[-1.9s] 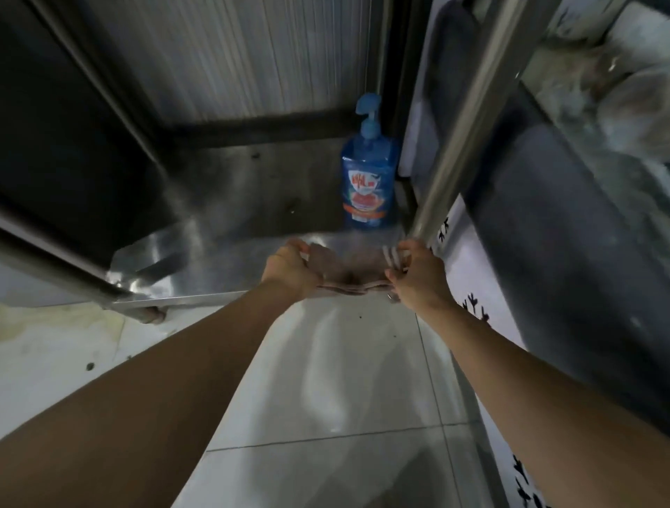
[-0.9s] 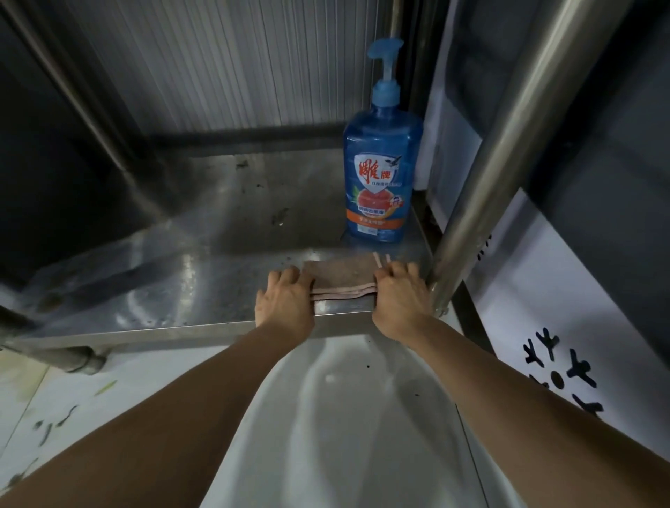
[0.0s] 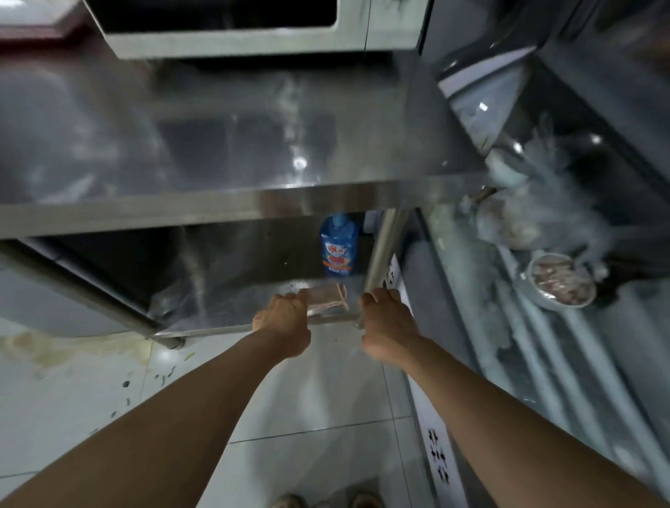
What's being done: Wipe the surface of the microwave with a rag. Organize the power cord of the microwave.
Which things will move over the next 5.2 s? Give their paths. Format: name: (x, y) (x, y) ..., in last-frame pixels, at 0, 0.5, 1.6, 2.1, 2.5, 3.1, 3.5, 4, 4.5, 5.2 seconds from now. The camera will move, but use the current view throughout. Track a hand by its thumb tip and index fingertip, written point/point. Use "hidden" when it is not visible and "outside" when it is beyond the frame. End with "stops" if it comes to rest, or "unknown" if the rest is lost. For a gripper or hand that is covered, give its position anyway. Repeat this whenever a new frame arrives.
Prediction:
left hand: (305, 325)/(307, 293) (332, 245)/(338, 189) outside outside outside outside outside outside outside outside
right hand: (363, 333)/(363, 297) (450, 223)/(443, 160) outside outside outside outside outside outside outside outside

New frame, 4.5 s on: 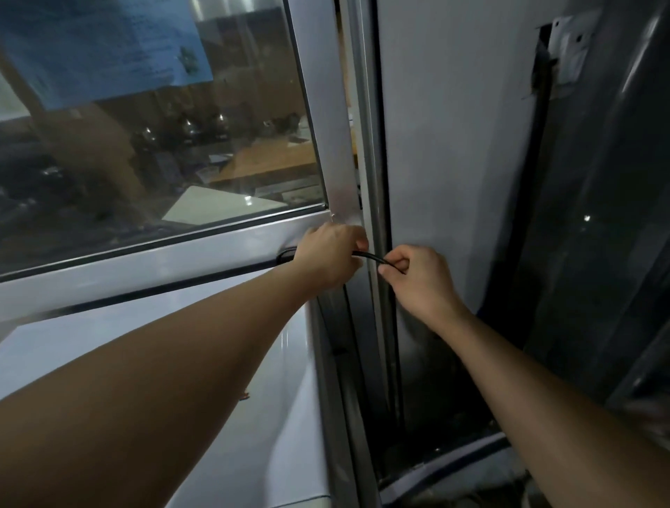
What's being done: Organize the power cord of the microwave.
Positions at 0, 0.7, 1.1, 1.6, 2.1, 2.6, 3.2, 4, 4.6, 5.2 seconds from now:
black microwave power cord: (377, 258) (384, 245) (408, 193) (430, 153) outside hidden hidden hidden outside (406, 122)
left hand: (358, 254)/(365, 244) (326, 215)/(330, 215) (369, 177)/(378, 151) (351, 119)/(357, 125) (435, 39)/(447, 42) outside (638, 135)/(608, 114) (392, 97)/(389, 76) (403, 119)/(410, 105) (346, 188)/(352, 184)
right hand: (380, 264)/(380, 259) (408, 292)/(403, 307) (410, 216)/(403, 230) (429, 244)/(427, 245) (508, 119)/(488, 137) outside unknown

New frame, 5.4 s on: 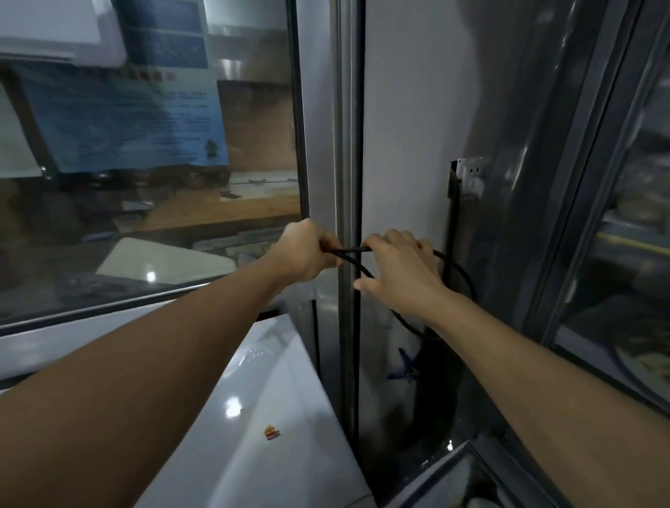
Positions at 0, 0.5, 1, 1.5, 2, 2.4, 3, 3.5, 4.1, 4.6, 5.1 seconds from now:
black microwave power cord: (361, 252) (348, 262) (359, 290) (339, 333) (314, 304) (323, 298) (315, 289) (316, 308) (319, 299) (312, 315) (311, 309)
left hand: (339, 259)/(342, 256) (325, 266)/(329, 260) (322, 274)/(325, 271) (296, 289)/(300, 286) (292, 290)/(296, 289) (292, 292)/(290, 277) (263, 291)/(271, 276) (262, 312)/(269, 298) (257, 307)/(261, 293) (246, 317)/(252, 304) (243, 315)/(251, 301)
right hand: (354, 273)/(365, 242) (358, 267)/(363, 271) (356, 258)/(352, 268) (378, 279)/(367, 283) (303, 301)/(323, 286) (317, 295)/(324, 301) (311, 286)/(318, 292) (328, 327)/(327, 330) (313, 331)/(312, 339) (317, 364)/(319, 368) (309, 336)/(308, 344)

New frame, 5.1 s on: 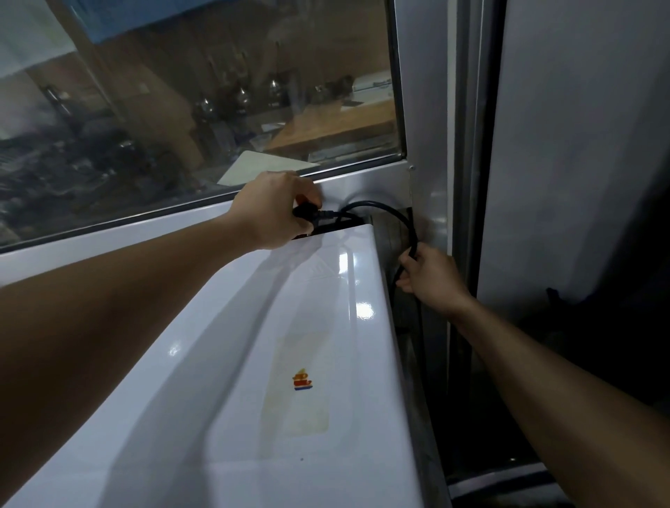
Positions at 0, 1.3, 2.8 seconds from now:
right hand: (403, 257)/(400, 267) (393, 275)/(415, 231) (404, 279)/(426, 224)

